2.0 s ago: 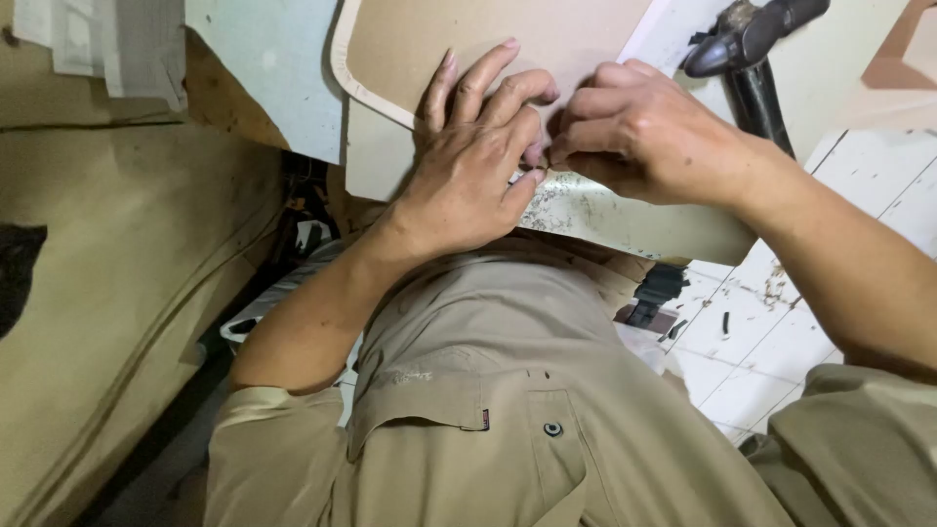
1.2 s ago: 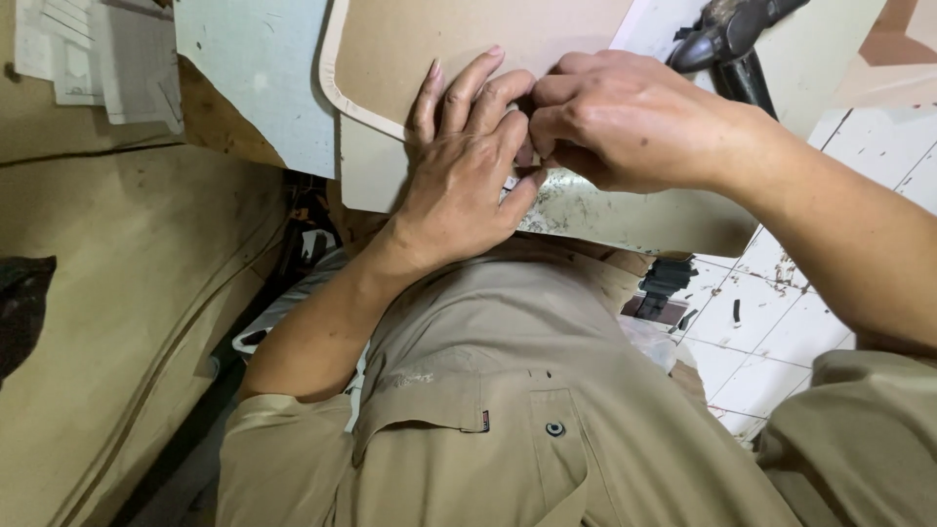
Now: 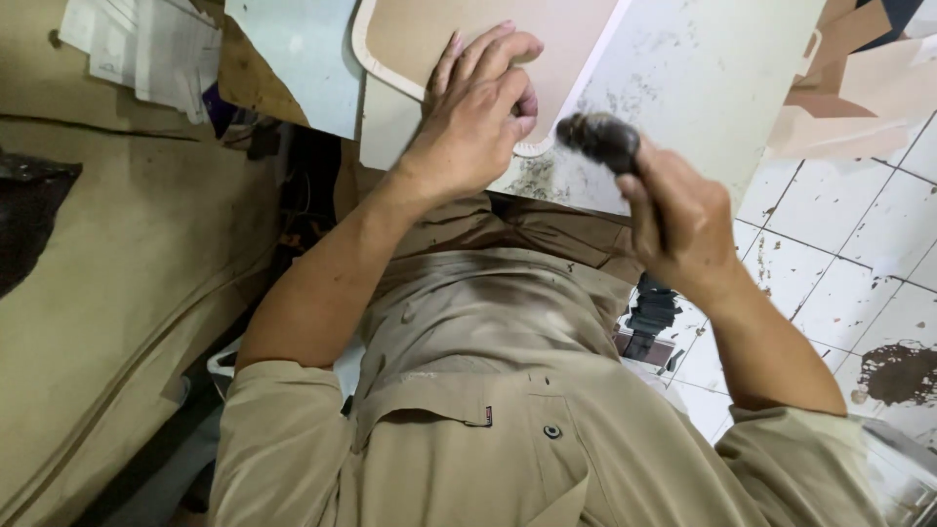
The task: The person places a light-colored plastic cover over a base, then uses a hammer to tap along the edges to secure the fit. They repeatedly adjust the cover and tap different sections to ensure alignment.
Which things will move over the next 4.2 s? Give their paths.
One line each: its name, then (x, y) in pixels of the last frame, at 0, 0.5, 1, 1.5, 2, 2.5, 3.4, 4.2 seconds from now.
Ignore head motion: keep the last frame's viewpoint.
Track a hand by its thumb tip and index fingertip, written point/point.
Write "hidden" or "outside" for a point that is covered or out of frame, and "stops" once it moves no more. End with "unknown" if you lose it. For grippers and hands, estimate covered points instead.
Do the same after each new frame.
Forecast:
tan panel with light folded edging: (480, 26) (486, 25) (486, 18) (490, 12) (495, 7) (502, 6) outside (516, 12)
black ball-peen hammer: (627, 158) (561, 156) (587, 156) (617, 145) (578, 170) (554, 153) (532, 147) (735, 90)
left hand: (528, 122)/(525, 122) (502, 100)/(526, 109) (500, 104)/(525, 107) (506, 103)/(528, 108) (505, 106)/(531, 112) (500, 99)/(532, 102) (429, 61)/(429, 8) (486, 140)/(523, 132)
right hand: (631, 178)/(623, 139) (573, 163)/(562, 125) (594, 170)/(589, 130) (618, 162)/(623, 125) (579, 188)/(577, 142) (553, 169)/(548, 117) (543, 163)/(533, 116) (690, 105)/(717, 58)

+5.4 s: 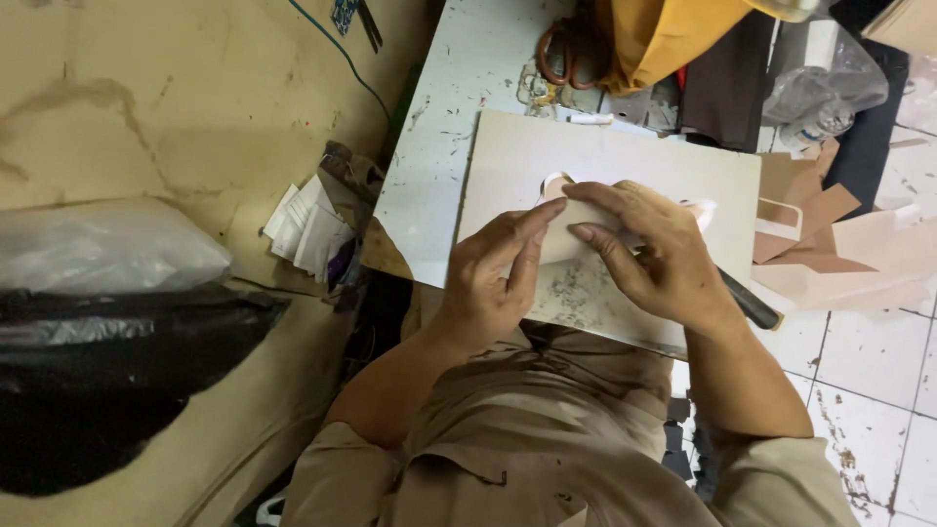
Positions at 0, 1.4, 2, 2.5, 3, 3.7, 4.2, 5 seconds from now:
tan panel with light folded edging: (593, 222) (616, 204) (545, 192) (523, 191) (508, 190) (501, 203) stops
left hand: (533, 233)/(557, 208) (577, 177)/(597, 161) (405, 162)/(410, 113) unknown
right hand: (575, 226)/(568, 189) (656, 191)/(682, 147) (564, 288)/(547, 259) (558, 316)/(580, 253) (620, 316)/(603, 319) (571, 283)/(583, 284) stops

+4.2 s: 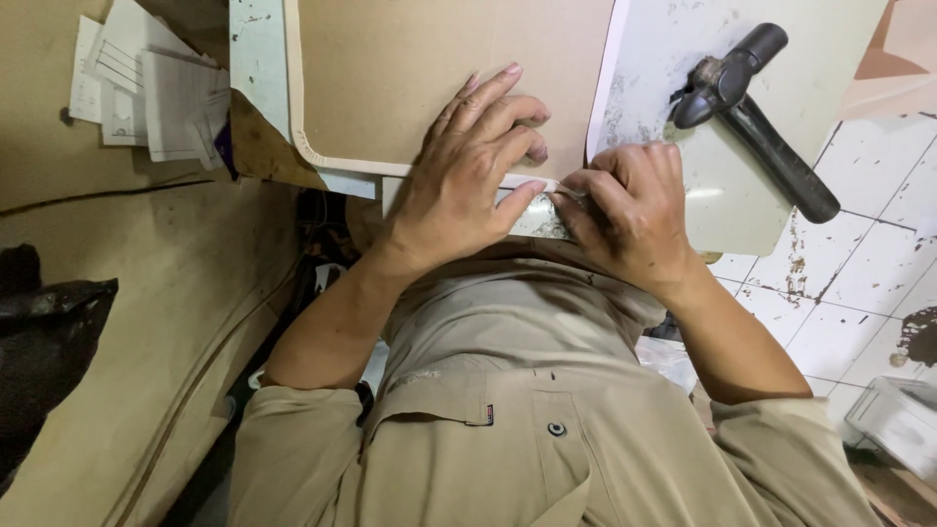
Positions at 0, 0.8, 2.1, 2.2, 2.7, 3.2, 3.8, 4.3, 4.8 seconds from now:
left hand: (540, 183)/(534, 163) (546, 191)/(544, 179) (540, 187)/(549, 182) (541, 186)/(548, 180) (542, 185)/(548, 170) (544, 185)/(557, 182) (540, 186)/(551, 165) (550, 189)/(549, 166) (546, 184)/(564, 180)
right hand: (555, 193)/(574, 181) (563, 190)/(572, 182) (570, 190)/(576, 178) (568, 190)/(572, 178) (566, 187)/(579, 182) (580, 190)/(580, 179) (570, 186)/(580, 181) (571, 196)/(577, 184) (589, 179)/(589, 177)

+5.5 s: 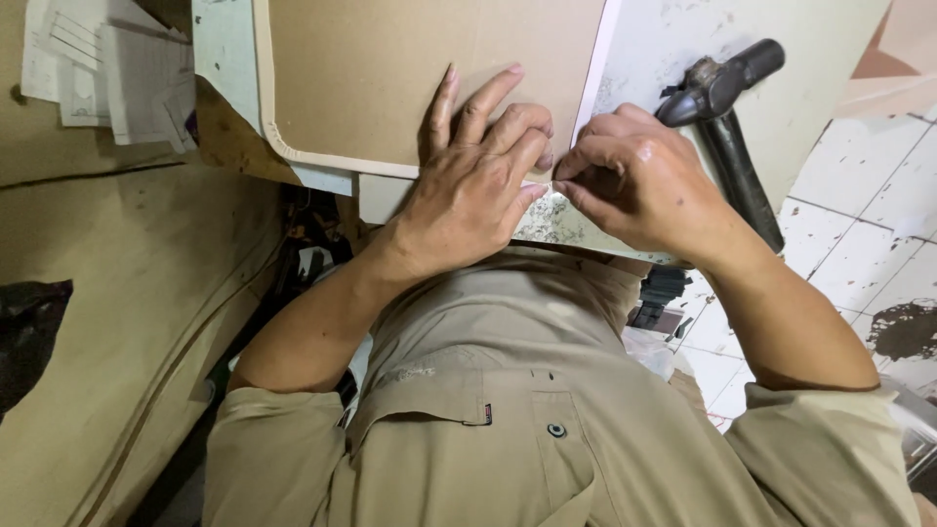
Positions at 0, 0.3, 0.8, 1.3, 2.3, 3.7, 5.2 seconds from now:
tan panel with light folded edging: (430, 47) (450, 50) (441, 63) stops
left hand: (544, 188)/(538, 162) (504, 198)/(515, 167) (507, 189)/(514, 186) (512, 196)/(514, 184) (508, 190)/(515, 182) (512, 193)/(517, 186) (516, 193)/(521, 180)
right hand: (563, 193)/(566, 178) (527, 209)/(536, 197) (533, 200)/(536, 195) (534, 204)/(543, 192) (529, 205)/(535, 188) (539, 195)/(534, 190) (542, 194)/(533, 190)

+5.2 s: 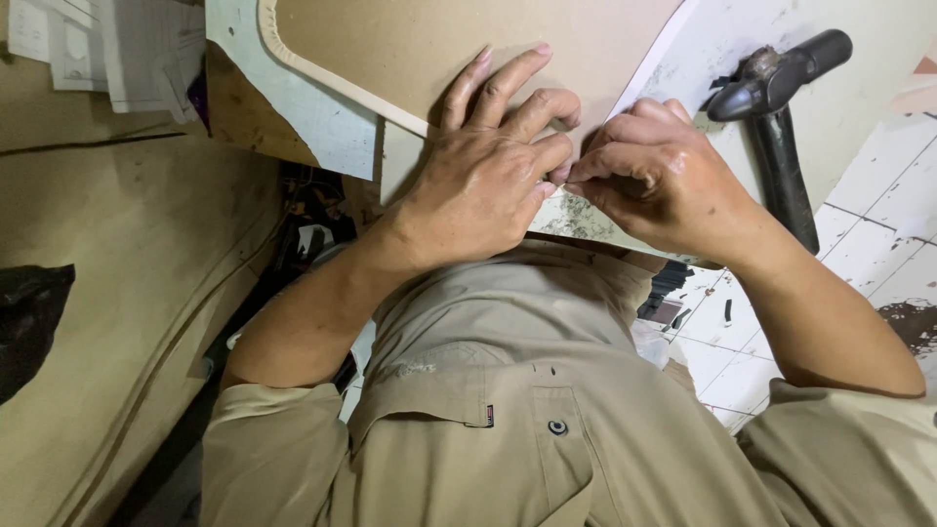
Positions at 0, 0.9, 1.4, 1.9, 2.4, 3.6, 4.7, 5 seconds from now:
tan panel with light folded edging: (477, 37) (502, 11) (480, 34) (479, 35) (472, 36) (475, 26) stops
left hand: (547, 185)/(555, 173) (536, 176)/(554, 182) (548, 185)/(558, 174) (548, 183)/(555, 176) (553, 185)/(553, 165) (550, 182)/(556, 151) (550, 175)/(553, 172) (549, 179)/(554, 171)

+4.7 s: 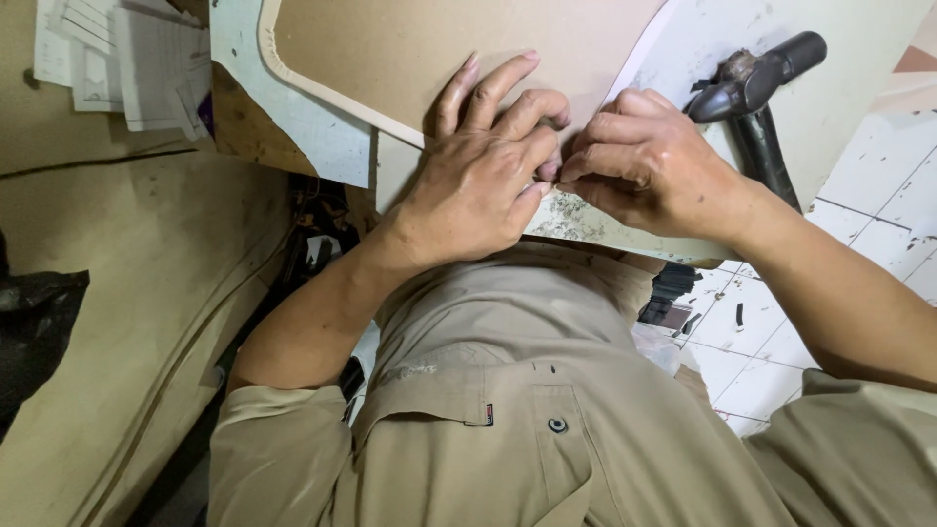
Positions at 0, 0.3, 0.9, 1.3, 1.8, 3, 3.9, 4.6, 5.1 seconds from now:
left hand: (537, 180)/(539, 178) (537, 184)/(540, 176) (541, 184)/(542, 171) (537, 184)/(544, 181) (539, 185)/(544, 176) (538, 185)/(536, 169) (546, 182)/(535, 149) (550, 185)/(535, 160) (555, 181)/(533, 159)
right hand: (566, 188)/(563, 180) (561, 190)/(560, 178) (560, 197)/(563, 180) (567, 188)/(558, 169) (576, 179)/(563, 174) (576, 178)/(560, 169) (557, 170)/(580, 164) (565, 173)/(569, 167) (571, 166)/(551, 161)

